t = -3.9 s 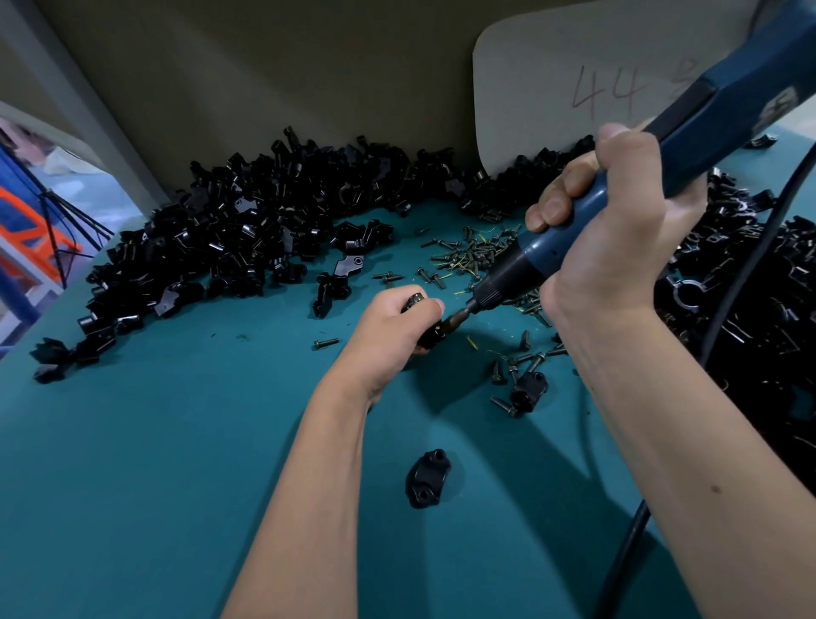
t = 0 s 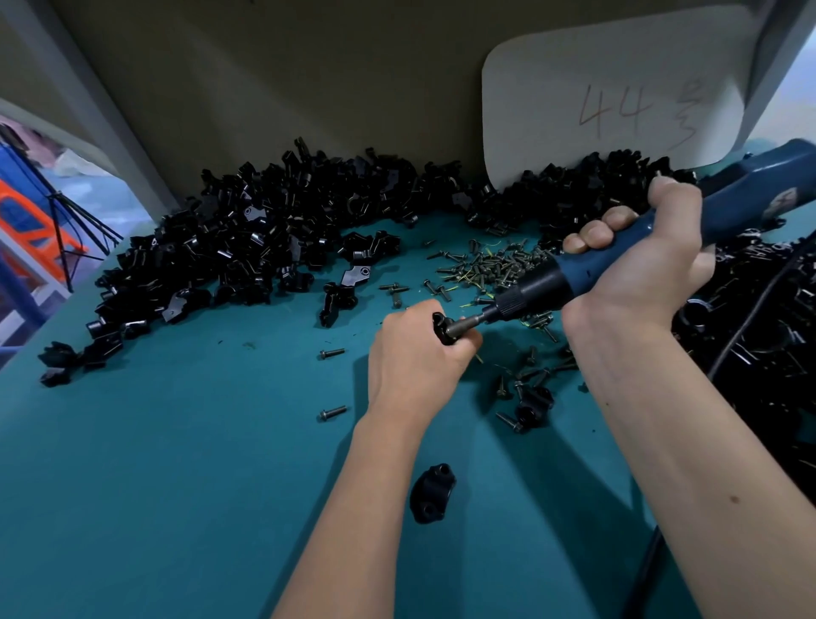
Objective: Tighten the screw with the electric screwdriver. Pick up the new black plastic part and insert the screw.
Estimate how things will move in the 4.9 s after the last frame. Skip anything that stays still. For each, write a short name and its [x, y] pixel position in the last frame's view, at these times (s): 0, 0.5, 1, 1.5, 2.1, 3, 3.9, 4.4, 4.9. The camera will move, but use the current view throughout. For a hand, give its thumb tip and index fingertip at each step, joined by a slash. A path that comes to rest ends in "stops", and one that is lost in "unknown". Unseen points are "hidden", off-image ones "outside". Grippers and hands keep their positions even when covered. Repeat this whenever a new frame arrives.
blue electric screwdriver: hidden hidden [637, 258] [627, 248] [499, 313] [473, 342] stops
assembled black plastic clamp: [442, 328] [442, 328] [441, 326] [381, 303] [397, 308] hidden hidden hidden hidden
black plastic clamp body: hidden hidden hidden hidden hidden hidden hidden [335, 293] [406, 294]
left hand: [471, 333]/[439, 348] [470, 330]/[440, 347] [465, 321]/[431, 339] [415, 284]/[391, 316] [377, 286]/[408, 295] [701, 239]/[696, 252] [591, 247]/[616, 255] [348, 301]/[331, 278] [421, 302]/[403, 278]

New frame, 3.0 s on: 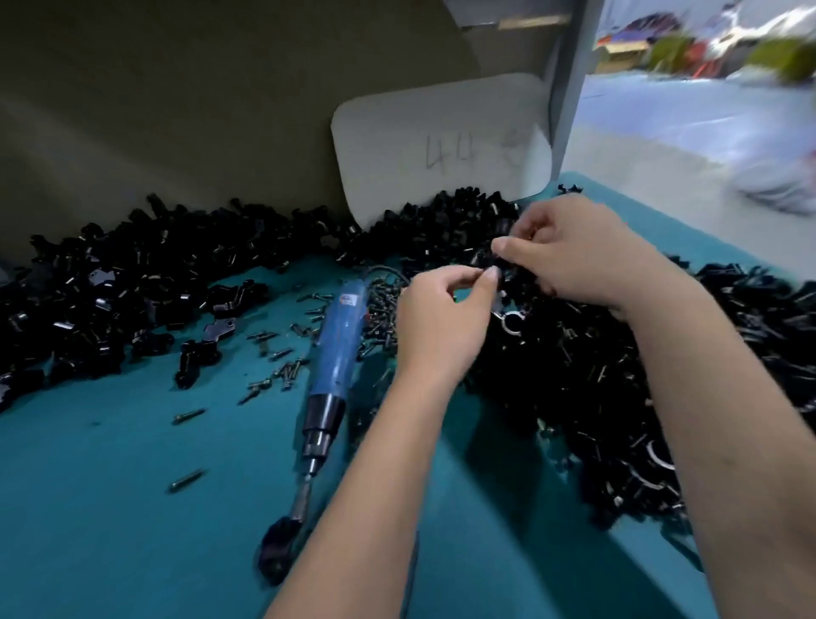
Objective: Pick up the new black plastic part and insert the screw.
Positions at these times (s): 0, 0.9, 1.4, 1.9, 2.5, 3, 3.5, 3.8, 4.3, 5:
black plastic clamp body: hidden hidden [197, 350] [259, 342] [286, 338] [295, 334] [290, 347] [304, 342] [292, 352] [267, 349]
black plastic clamp cap: hidden hidden hidden [330, 319] [316, 308] [294, 315] [293, 337] [302, 322] [300, 325] [270, 322]
left hand: [491, 265]/[494, 275] [431, 276]/[451, 281] [211, 356]/[191, 335] [277, 348]/[254, 328] [303, 347]/[291, 314] [307, 337]/[301, 308] [298, 347]/[292, 309] [314, 344]/[306, 312] [290, 337]/[296, 321] [267, 338]/[276, 322]
right hand: [492, 238]/[512, 257] [484, 273]/[470, 266] [407, 221]/[413, 224] [284, 260]/[330, 300] [313, 311]/[304, 275] [296, 302]/[336, 316] [289, 351]/[293, 331] [308, 305]/[331, 330] [308, 311]/[306, 317] [289, 329]/[274, 309]

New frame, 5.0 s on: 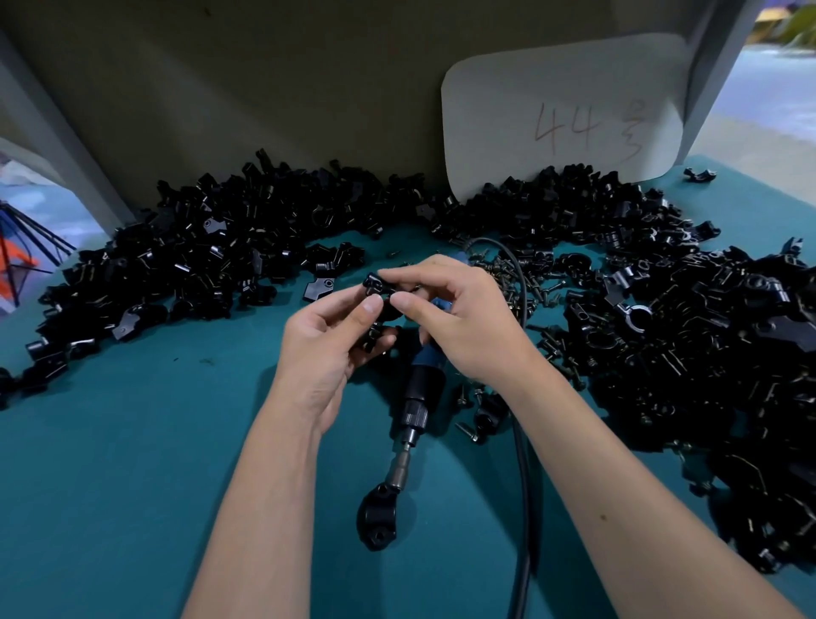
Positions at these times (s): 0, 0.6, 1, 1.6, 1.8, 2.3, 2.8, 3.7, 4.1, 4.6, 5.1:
black plastic clamp body: [375, 313] [305, 312] [302, 313] [370, 310] [383, 314] [380, 322] [299, 311] [362, 312] [367, 314] [368, 311] [366, 304]
black plastic clamp cap: [380, 286] [306, 287] [303, 289] [373, 294] [386, 297] [382, 307] [304, 291] [365, 296] [372, 294] [374, 291] [372, 285]
small metal screw: hidden hidden hidden [392, 282] [392, 289] hidden hidden [348, 285] [355, 281] [357, 278] [353, 272]
left hand: [378, 302]/[384, 287] [307, 292]/[303, 285] [305, 294]/[298, 289] [373, 308]/[375, 294] [386, 311]/[385, 291] [386, 323]/[388, 299] [290, 294]/[293, 296] [380, 313]/[372, 298] [382, 307]/[381, 296] [384, 307]/[379, 295] [381, 302]/[377, 286]
right hand: [398, 295]/[385, 273] [409, 328]/[397, 320] [388, 323]/[370, 317] [401, 273]/[383, 273] [395, 281]/[385, 276] [374, 280]/[412, 313] [374, 298]/[346, 286] [388, 281]/[395, 276] [399, 275]/[383, 276] [392, 270]/[382, 272] [394, 277]/[383, 264]

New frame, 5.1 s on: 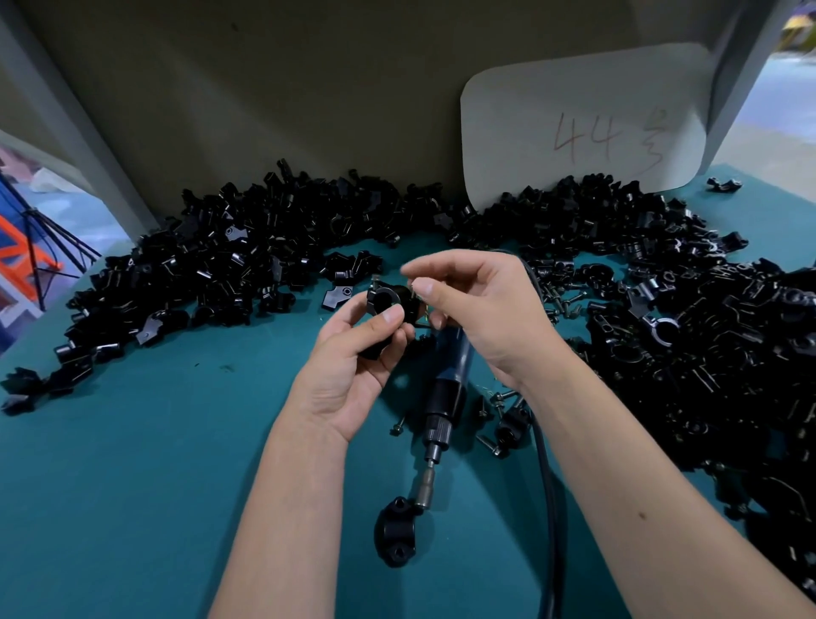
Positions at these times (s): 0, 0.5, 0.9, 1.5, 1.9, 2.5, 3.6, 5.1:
black plastic clamp body: [389, 314] [396, 317] [402, 308] [404, 309] [415, 312] [410, 310] [416, 323] [375, 325]
left hand: [404, 313]/[399, 296] [411, 316]/[412, 298] [421, 317]/[408, 291] [408, 309]/[401, 291] [414, 313]/[409, 295] [410, 310]/[404, 290] [411, 319]/[416, 311] [368, 301]/[387, 291]
right hand: [416, 287]/[406, 274] [411, 294]/[415, 295] [411, 274]/[444, 300] [415, 292]/[424, 303] [413, 273]/[427, 326] [411, 277]/[429, 311] [408, 287]/[421, 325] [405, 287]/[431, 321]

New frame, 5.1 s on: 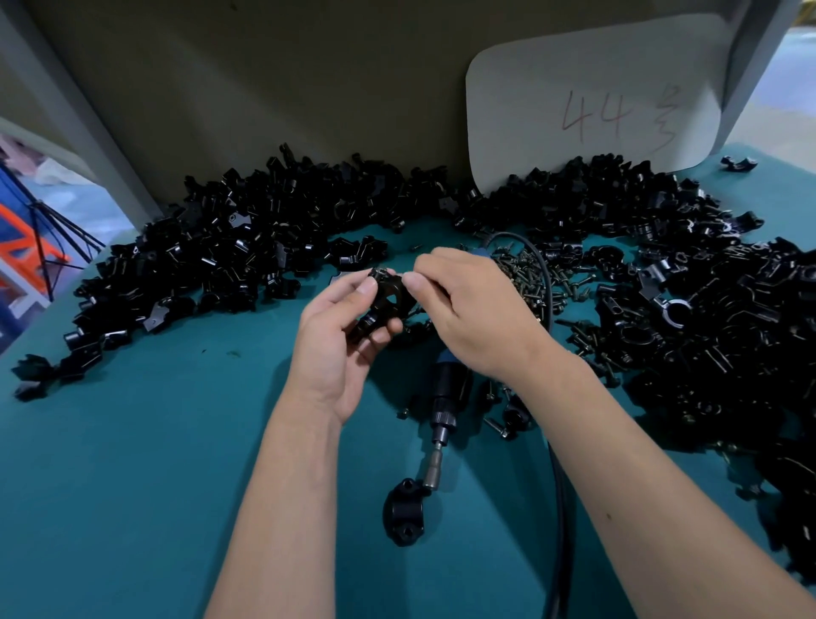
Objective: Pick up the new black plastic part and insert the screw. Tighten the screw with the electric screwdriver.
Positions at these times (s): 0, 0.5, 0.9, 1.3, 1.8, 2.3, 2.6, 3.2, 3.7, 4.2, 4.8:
blue electric screwdriver: [453, 357] [453, 357] [453, 357] [452, 343] [539, 230] [613, 230] [608, 231] [606, 218] [604, 215] [600, 235] [598, 234]
black plastic clamp body: [381, 309] [381, 301] [389, 313] [367, 309] [402, 334] [425, 352] [427, 355] [427, 356] [420, 357] [427, 358] [428, 359]
black plastic clamp cap: [391, 288] [389, 278] [395, 295] [371, 296] [410, 325] [433, 352] [435, 357] [435, 360] [427, 356] [435, 357] [436, 356]
left hand: [374, 284]/[392, 274] [369, 281]/[386, 270] [381, 273]/[394, 297] [359, 286]/[355, 305] [402, 305]/[403, 322] [437, 333]/[418, 342] [436, 340]/[422, 343] [442, 345]/[421, 350] [437, 331]/[417, 347] [439, 341]/[423, 350] [438, 338]/[425, 352]
right hand: [411, 269]/[437, 303] [376, 288]/[407, 294] [372, 307]/[405, 291] [424, 307]/[491, 273] [569, 172]/[542, 203] [603, 163]/[609, 189] [584, 179]/[598, 195] [572, 181]/[592, 198] [578, 179]/[585, 191] [575, 195]/[591, 209] [570, 192]/[586, 205]

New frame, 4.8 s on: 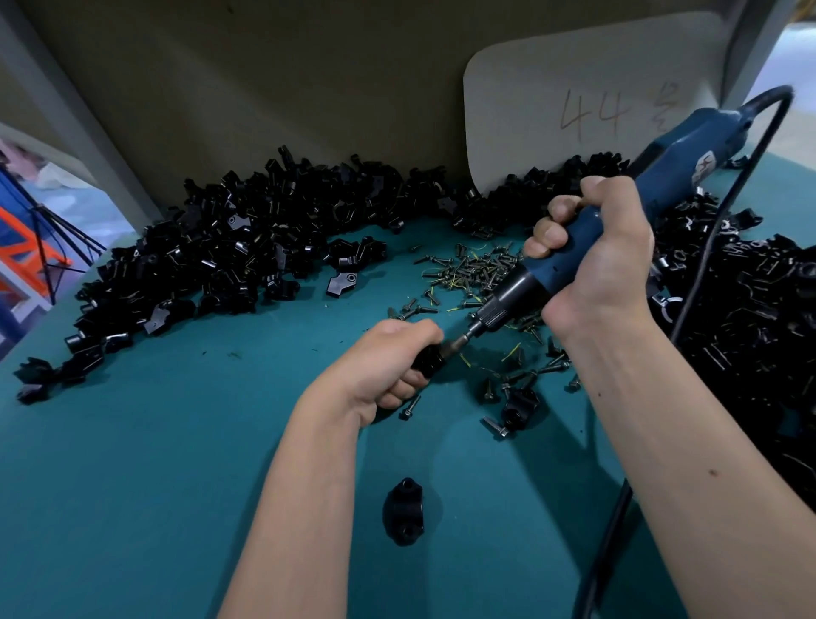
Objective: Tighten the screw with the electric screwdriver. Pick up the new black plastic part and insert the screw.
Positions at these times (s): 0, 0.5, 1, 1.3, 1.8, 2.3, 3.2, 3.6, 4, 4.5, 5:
blue electric screwdriver: [594, 232] [601, 245] [606, 232] [607, 234] [600, 235] [597, 239] [597, 242] [594, 238] [487, 284] [458, 328] [468, 332]
black plastic clamp body: [427, 359] [387, 322] [407, 325] [414, 327] [411, 327] [415, 326] [415, 324] [374, 311] [369, 323] [384, 318] [529, 276]
black plastic clamp cap: [435, 356] [395, 314] [415, 324] [420, 326] [418, 328] [422, 329] [421, 326] [383, 310] [375, 307] [391, 299] hidden
left hand: [436, 338]/[424, 352] [389, 295]/[384, 320] [456, 324]/[408, 333] [463, 323]/[417, 333] [452, 326]/[404, 337] [434, 327]/[408, 336] [429, 327]/[405, 335] [410, 298]/[375, 328] [350, 283]/[366, 317] [363, 283]/[379, 302] [514, 229]/[514, 278]
right hand: [566, 191]/[582, 204] [612, 177]/[612, 201] [601, 166]/[607, 196] [594, 179]/[606, 201] [586, 186]/[597, 207] [583, 192]/[595, 207] [582, 197]/[601, 209] [604, 166]/[586, 204] [468, 262]/[490, 258] [453, 282]/[495, 297] [523, 253]/[531, 255]

